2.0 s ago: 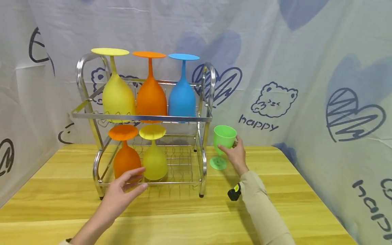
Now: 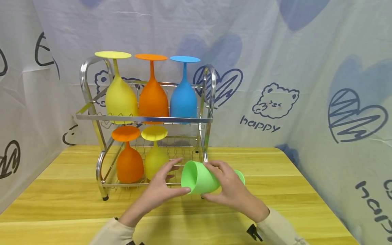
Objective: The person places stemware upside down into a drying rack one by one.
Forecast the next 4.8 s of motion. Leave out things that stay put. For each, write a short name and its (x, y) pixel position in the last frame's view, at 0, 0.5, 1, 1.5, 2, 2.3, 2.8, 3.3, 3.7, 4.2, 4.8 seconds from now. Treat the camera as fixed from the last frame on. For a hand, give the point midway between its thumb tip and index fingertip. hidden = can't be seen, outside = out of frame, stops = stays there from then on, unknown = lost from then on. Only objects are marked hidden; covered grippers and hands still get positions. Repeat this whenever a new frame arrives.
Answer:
green plastic goblet: (208, 179) (206, 182) (207, 175) (202, 162) (201, 162) (202, 162) (201, 163) (194, 160) (187, 159) (184, 157) (181, 155)
left hand: (187, 170) (193, 175) (188, 169) (176, 160) (178, 162) (178, 162) (172, 166) (145, 158) (110, 152) (102, 154) (105, 155)
right hand: (202, 177) (197, 182) (200, 176) (211, 171) (207, 161) (203, 160) (201, 161) (194, 160) (187, 158) (184, 159) (182, 156)

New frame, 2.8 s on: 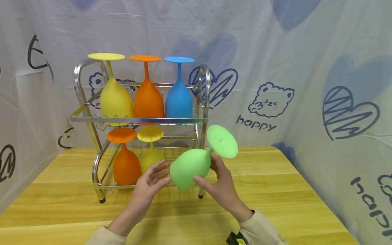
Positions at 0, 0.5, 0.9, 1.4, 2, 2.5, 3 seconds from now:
green plastic goblet: (197, 163) (190, 161) (184, 159) (180, 158) stops
left hand: (168, 167) (141, 159) (106, 154) (98, 156) (101, 157) stops
right hand: (198, 162) (190, 160) (184, 159) (181, 159) (179, 157) stops

